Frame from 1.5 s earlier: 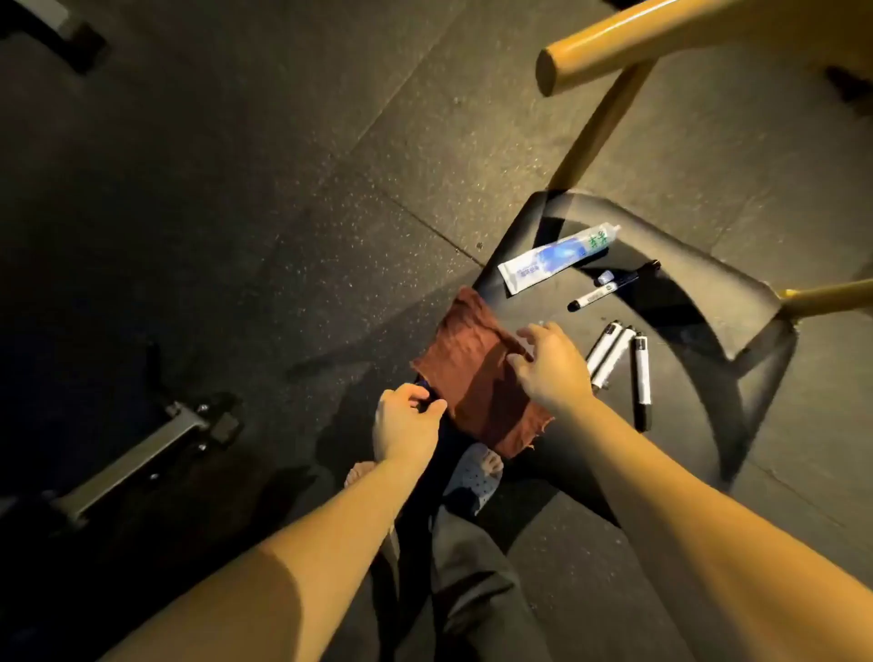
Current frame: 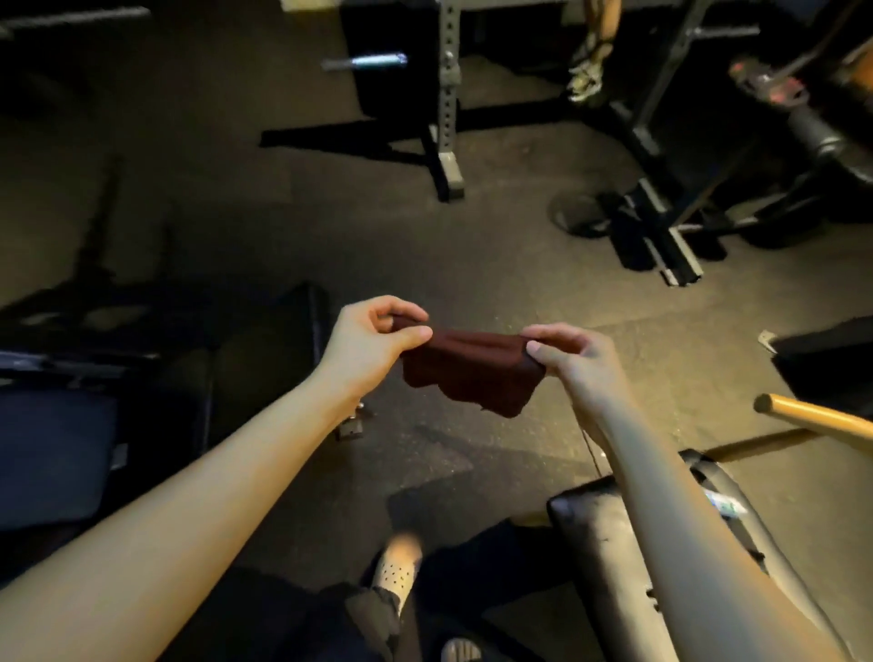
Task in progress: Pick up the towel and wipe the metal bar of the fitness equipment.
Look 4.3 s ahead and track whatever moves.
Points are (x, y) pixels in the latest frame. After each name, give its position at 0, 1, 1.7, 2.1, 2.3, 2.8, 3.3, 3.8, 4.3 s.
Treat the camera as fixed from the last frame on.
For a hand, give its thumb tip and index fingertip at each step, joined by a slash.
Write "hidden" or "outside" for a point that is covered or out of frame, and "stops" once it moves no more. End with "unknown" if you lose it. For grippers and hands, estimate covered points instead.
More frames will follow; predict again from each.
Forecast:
dark red towel: (472, 367) outside outside outside outside hidden hidden hidden hidden
right hand: (526, 350)/(520, 333) outside outside outside outside unknown

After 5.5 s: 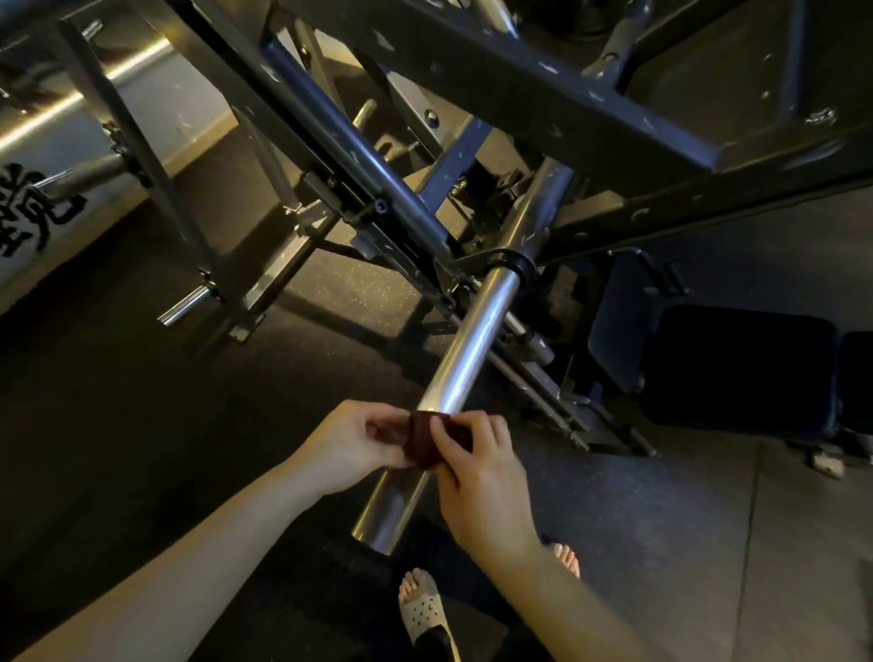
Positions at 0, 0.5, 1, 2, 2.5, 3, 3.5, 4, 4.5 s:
dark red towel: (426, 438) (456, 377) (459, 379) (386, 484) (508, 318) (563, 260) (527, 238) (526, 240) (528, 219)
left hand: (417, 456)/(424, 433) (414, 452)/(415, 410) (413, 452)/(417, 410) (363, 487)/(374, 470) (435, 426)/(422, 389) (490, 336)/(466, 306) (492, 304)/(473, 275) (493, 304)/(479, 282) (496, 299)/(489, 284)
right hand: (437, 464)/(431, 423) (466, 399)/(460, 362) (472, 397)/(468, 362) (406, 510)/(392, 465) (515, 330)/(507, 311) (568, 258)/(560, 234) (525, 248)/(528, 229) (531, 252)/(525, 236) (530, 232)/(526, 221)

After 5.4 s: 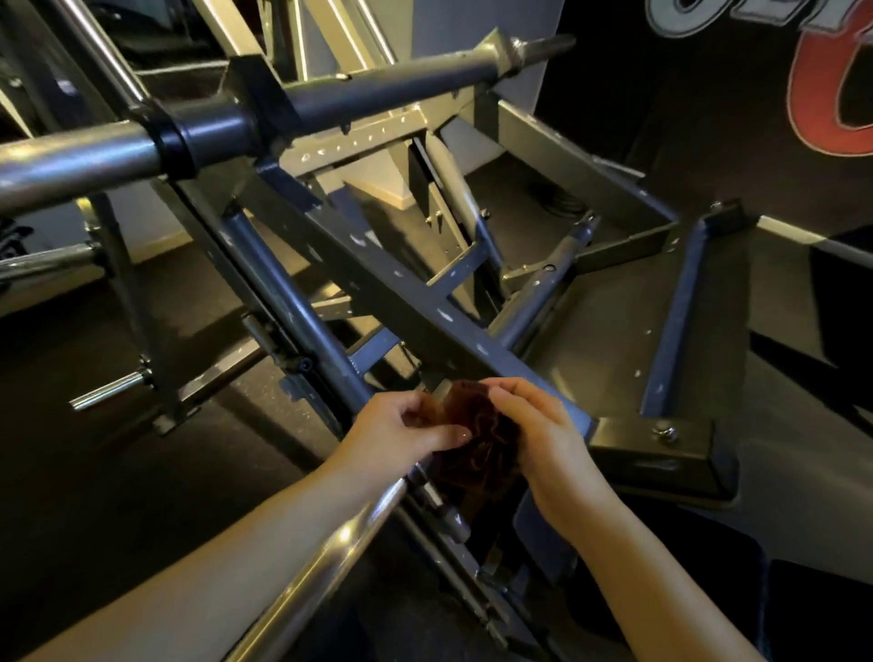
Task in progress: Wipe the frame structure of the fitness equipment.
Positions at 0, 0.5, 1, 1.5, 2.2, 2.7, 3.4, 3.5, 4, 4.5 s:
dark red towel: (475, 437) (576, 415) (566, 419) (504, 376) (473, 344) (431, 304) (378, 266) (327, 223) (306, 210) (294, 202)
left hand: (465, 431)/(461, 419) (462, 380)/(438, 347) (432, 340)/(385, 287) (428, 327)/(385, 281) (416, 323)/(379, 274) (376, 291)/(333, 237) (346, 293)/(307, 222) (343, 293)/(307, 221) (311, 264)/(293, 202) (314, 260)/(294, 199)
right hand: (486, 390)/(472, 387) (561, 395)/(557, 382) (546, 383)/(548, 372) (488, 336)/(489, 326) (451, 310)/(453, 299) (411, 272)/(411, 262) (362, 237)/(362, 228) (317, 193)/(320, 185) (292, 174)/(294, 166) (289, 168)/(293, 157)

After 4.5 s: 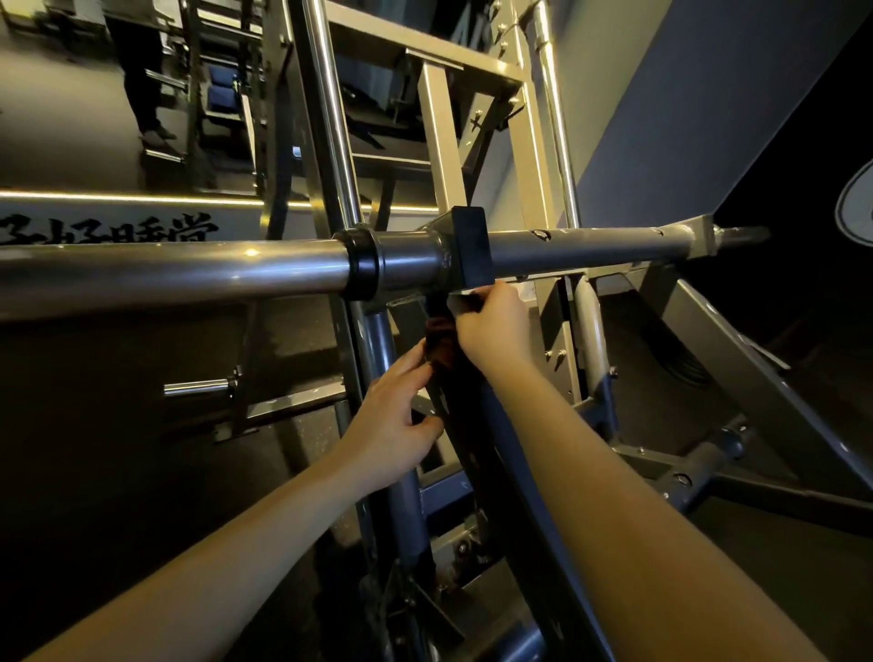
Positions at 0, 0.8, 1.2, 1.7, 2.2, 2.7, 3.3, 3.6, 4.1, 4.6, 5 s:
dark red towel: (445, 338) (477, 346) (484, 349) (433, 382) (389, 349) (398, 334) (429, 416) (393, 341) (405, 375) (405, 363) (444, 442)
left hand: (441, 415)/(450, 347) (423, 409)/(429, 347) (405, 386)/(408, 347) (468, 382)/(446, 367) (393, 336)/(390, 316) (402, 321)/(396, 304) (435, 400)/(432, 376) (402, 327)/(396, 311) (412, 365)/(406, 344) (415, 352)/(410, 331) (450, 426)/(447, 399)
right hand: (456, 307)/(463, 296) (483, 315)/(493, 317) (496, 309)/(512, 299) (485, 355)/(480, 345) (474, 396)/(465, 359) (481, 391)/(468, 363) (478, 390)/(468, 362) (475, 393)/(466, 363) (478, 389)/(468, 362) (481, 390)/(469, 363) (539, 473)/(515, 430)

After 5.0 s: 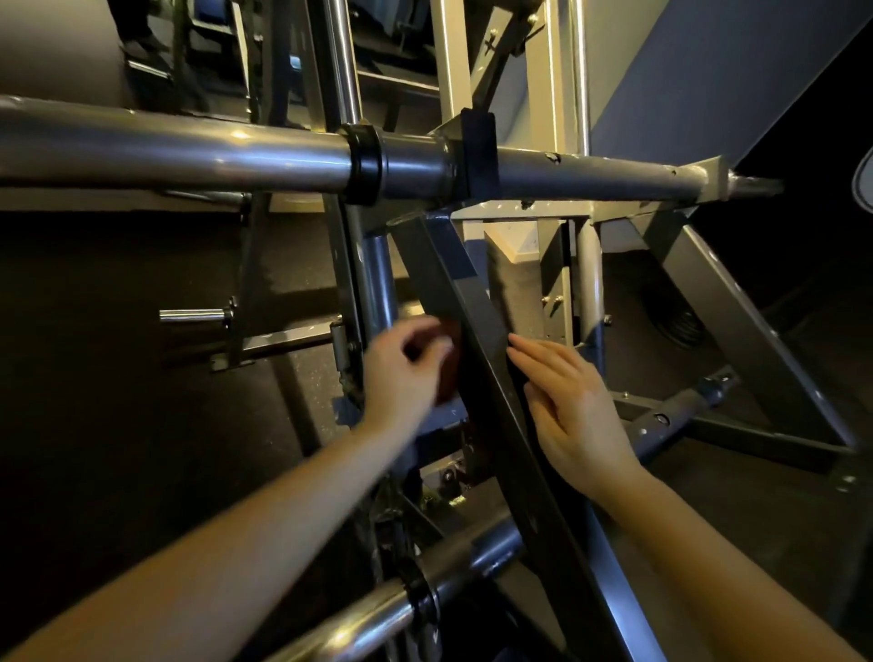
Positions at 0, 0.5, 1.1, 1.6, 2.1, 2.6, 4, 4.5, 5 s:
dark red towel: (439, 356) (438, 344) (480, 382) (533, 419) (490, 450) (487, 427) (500, 507) (537, 580) (532, 400)
left hand: (446, 342)/(445, 315) (444, 327)/(440, 303) (490, 377)/(490, 350) (539, 419)/(548, 404) (499, 429)/(502, 410) (491, 411)/(489, 384) (506, 487)/(504, 463) (540, 558)/(545, 533) (544, 407)/(537, 378)
right hand: (529, 387)/(509, 347) (541, 406)/(519, 360) (552, 435)/(533, 384) (552, 440)/(536, 395) (557, 452)/(554, 408) (560, 456)/(556, 413) (574, 509)/(566, 468) (576, 512)/(568, 478) (576, 515)/(582, 511)

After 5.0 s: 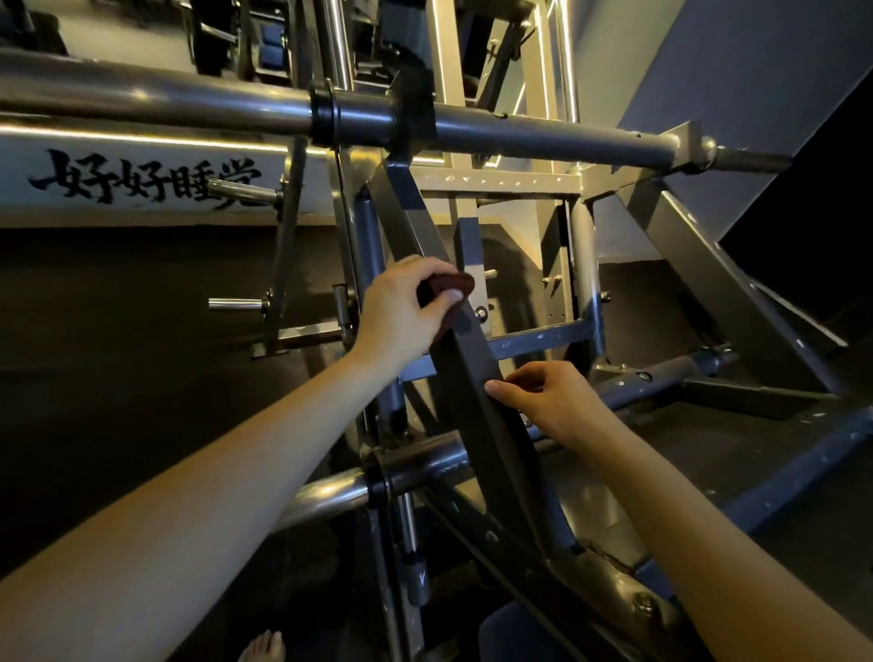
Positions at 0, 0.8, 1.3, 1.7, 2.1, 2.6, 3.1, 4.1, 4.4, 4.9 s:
dark red towel: (449, 288) (439, 354) (469, 506) (522, 609) (526, 633) outside outside outside (566, 660) (561, 638)
left hand: (457, 292)/(454, 270) (458, 344)/(454, 322) (478, 475)/(481, 459) (537, 587)/(542, 564) (538, 600)/(547, 582) (605, 657)/(602, 635) (613, 657)/(614, 642) (565, 610)/(572, 611) (567, 609)/(573, 610) (580, 624)/(583, 619)
right hand: (486, 385)/(494, 385) (541, 454)/(531, 423) (572, 502)/(578, 466) (689, 653)/(723, 619) outside/(736, 631) outside/(730, 631) outside/(727, 633) stops

